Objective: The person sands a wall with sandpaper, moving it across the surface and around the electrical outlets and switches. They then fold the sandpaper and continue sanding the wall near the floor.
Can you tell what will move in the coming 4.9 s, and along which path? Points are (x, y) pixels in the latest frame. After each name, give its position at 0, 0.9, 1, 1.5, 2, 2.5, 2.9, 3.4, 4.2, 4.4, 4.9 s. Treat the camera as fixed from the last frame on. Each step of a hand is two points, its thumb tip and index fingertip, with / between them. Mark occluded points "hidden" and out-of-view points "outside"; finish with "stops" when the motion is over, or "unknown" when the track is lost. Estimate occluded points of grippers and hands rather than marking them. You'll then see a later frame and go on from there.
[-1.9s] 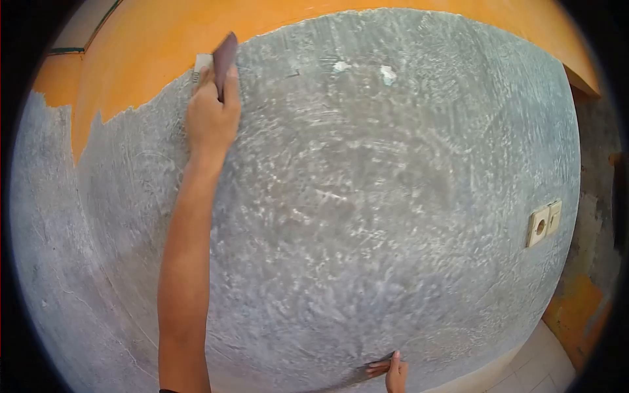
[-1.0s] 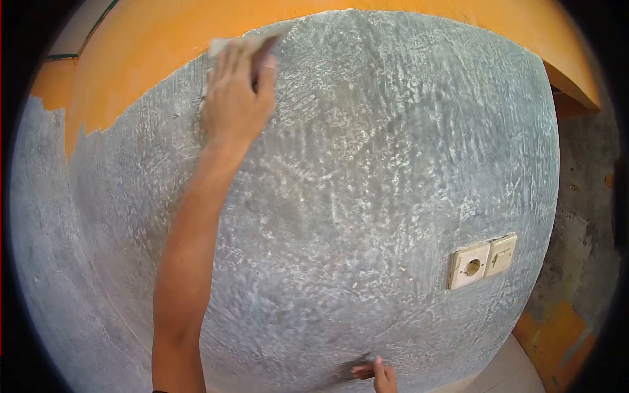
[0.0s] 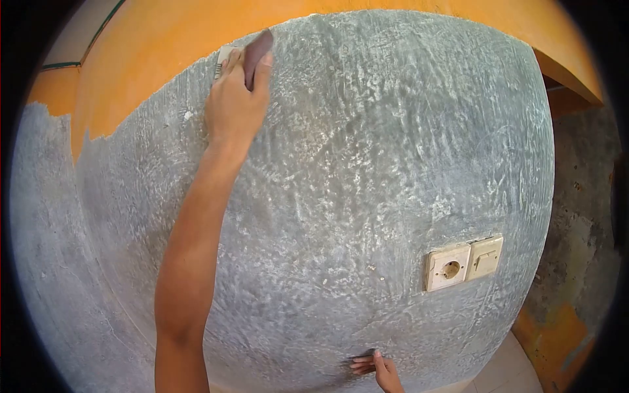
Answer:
folded sheet of sandpaper: (248, 59) (277, 49) (262, 46) (298, 45) (311, 41) (316, 34) (306, 33) (266, 37) (216, 93) (191, 105) (202, 135)
left hand: (281, 64)/(258, 54) (300, 55)/(274, 35) (288, 48)/(268, 42) (328, 45)/(312, 43) (332, 41)/(298, 27) (338, 36)/(308, 24) (330, 36)/(298, 20) (286, 43)/(275, 32) (221, 100)/(215, 81) (200, 113)/(195, 96) (217, 148)/(203, 122)
right hand: (379, 352)/(355, 361) (381, 354)/(358, 362) (380, 354)/(358, 363) (378, 354)/(357, 362) (379, 354)/(358, 362) (381, 354)/(357, 363) (381, 353)/(357, 362) (374, 358)/(358, 361) (308, 358)/(352, 340) (308, 359)/(352, 341) (319, 366)/(343, 350)

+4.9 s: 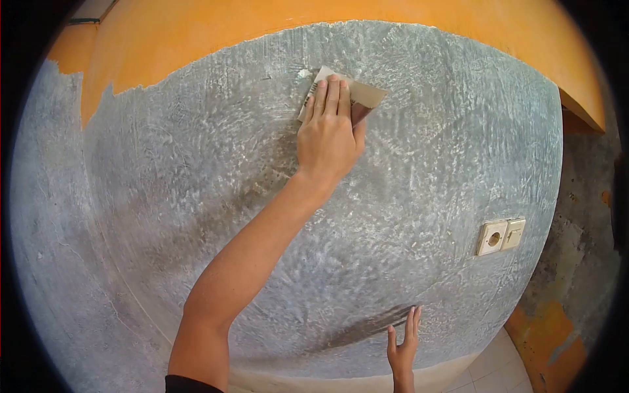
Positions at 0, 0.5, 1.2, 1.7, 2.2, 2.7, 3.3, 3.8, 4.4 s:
folded sheet of sandpaper: (341, 97) (350, 119) (329, 77) (329, 86) (323, 80) (306, 74) (318, 78) (350, 84) (364, 93)
left hand: (360, 114)/(342, 85) (367, 140)/(352, 106) (347, 90)/(312, 66) (345, 97)/(310, 73) (345, 91)/(301, 71) (327, 90)/(296, 71) (333, 88)/(304, 66) (370, 99)/(339, 74) (384, 107)/(348, 84)
right hand: (392, 328)/(413, 309) (420, 321)/(422, 310) (428, 319)/(416, 329) (421, 321)/(408, 330) (424, 322)/(411, 331) (427, 314)/(415, 319) (426, 316)/(414, 320) stops

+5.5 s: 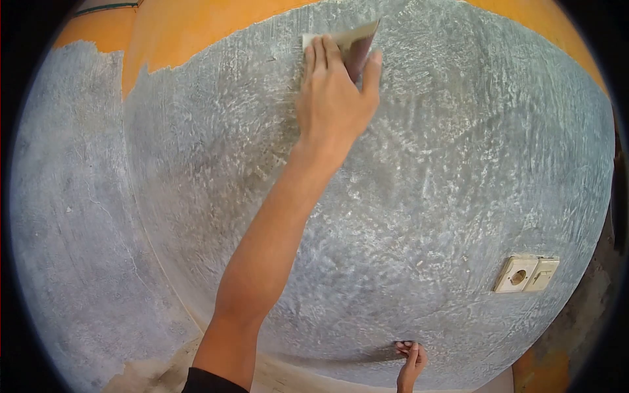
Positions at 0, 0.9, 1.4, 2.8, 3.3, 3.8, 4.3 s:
folded sheet of sandpaper: (344, 51) (333, 61) (340, 64) (308, 51) (309, 53) (330, 56) (344, 55)
left hand: (376, 64)/(323, 41) (364, 71)/(321, 56) (377, 80)/(323, 60) (333, 61)/(305, 58) (334, 64)/(306, 53) (353, 76)/(328, 64) (370, 76)/(340, 53)

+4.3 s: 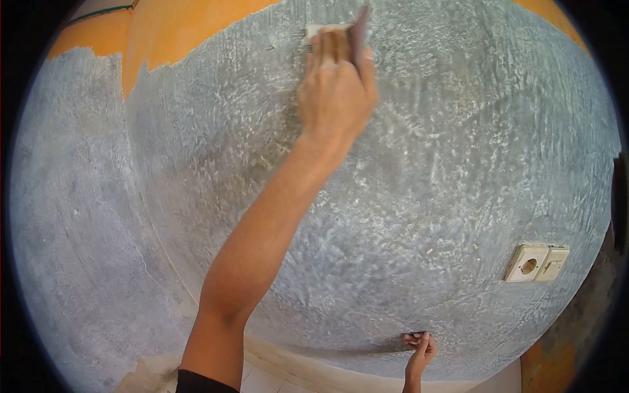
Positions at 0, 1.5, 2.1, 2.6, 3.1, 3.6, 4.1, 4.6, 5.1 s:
folded sheet of sandpaper: (344, 39) (349, 51) (351, 52) (353, 60) (372, 69) (366, 62) (364, 67) (364, 69) (376, 71)
left hand: (372, 58)/(340, 37) (379, 68)/(338, 46) (379, 68)/(340, 47) (383, 77)/(345, 51) (395, 88)/(358, 52) (387, 81)/(352, 50) (387, 85)/(351, 53) (385, 89)/(354, 56) (401, 95)/(359, 66)

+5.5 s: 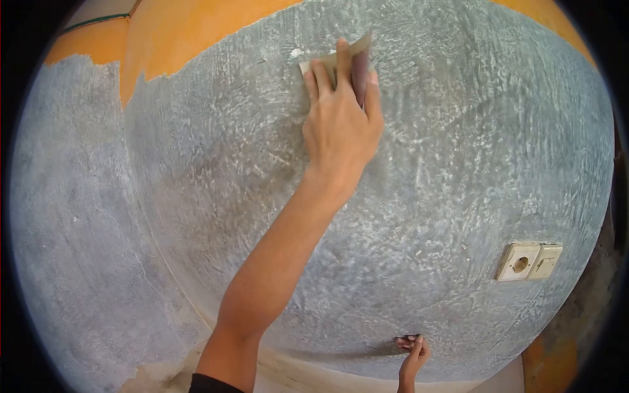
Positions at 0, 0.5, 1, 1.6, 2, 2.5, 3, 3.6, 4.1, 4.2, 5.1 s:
folded sheet of sandpaper: (342, 71) (423, 161) (350, 311) (351, 335) (326, 331) (311, 332) (316, 340) (327, 353) (339, 356) (337, 352) (331, 331)
left hand: (372, 80)/(336, 55) (419, 183)/(427, 140) (371, 315)/(347, 298) (372, 336)/(340, 326) (344, 339)/(325, 325) (327, 340)/(308, 325) (333, 346)/(313, 332) (342, 359)/(324, 344) (348, 364)/(333, 348) (348, 359)/(333, 344) (347, 341)/(326, 320)
right hand: (423, 336)/(409, 339) (418, 341)/(410, 339) (458, 348)/(460, 342) (436, 340)/(455, 324) (412, 342)/(428, 329) (370, 326)/(408, 325) (369, 325)/(406, 323) (375, 328)/(406, 323) (376, 334)/(406, 323) (377, 334)/(406, 323) unknown

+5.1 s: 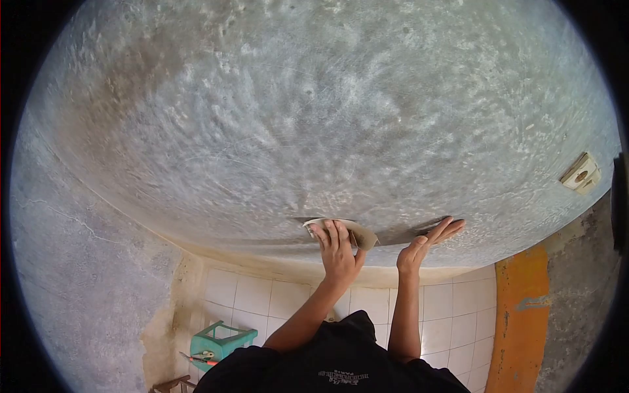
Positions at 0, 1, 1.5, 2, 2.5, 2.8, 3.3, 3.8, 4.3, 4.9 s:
folded sheet of sandpaper: (342, 232) (349, 231) (364, 239) (408, 243) (412, 247) (431, 216) (424, 219) (430, 217) (428, 214) (440, 216)
left hand: (365, 241)/(334, 217) (363, 242)/(347, 217) (380, 251)/(359, 225) (412, 254)/(408, 233) (422, 259)/(410, 234) (445, 224)/(422, 202) (447, 228)/(416, 209) (451, 227)/(423, 207) (442, 224)/(424, 200) (450, 233)/(439, 202)

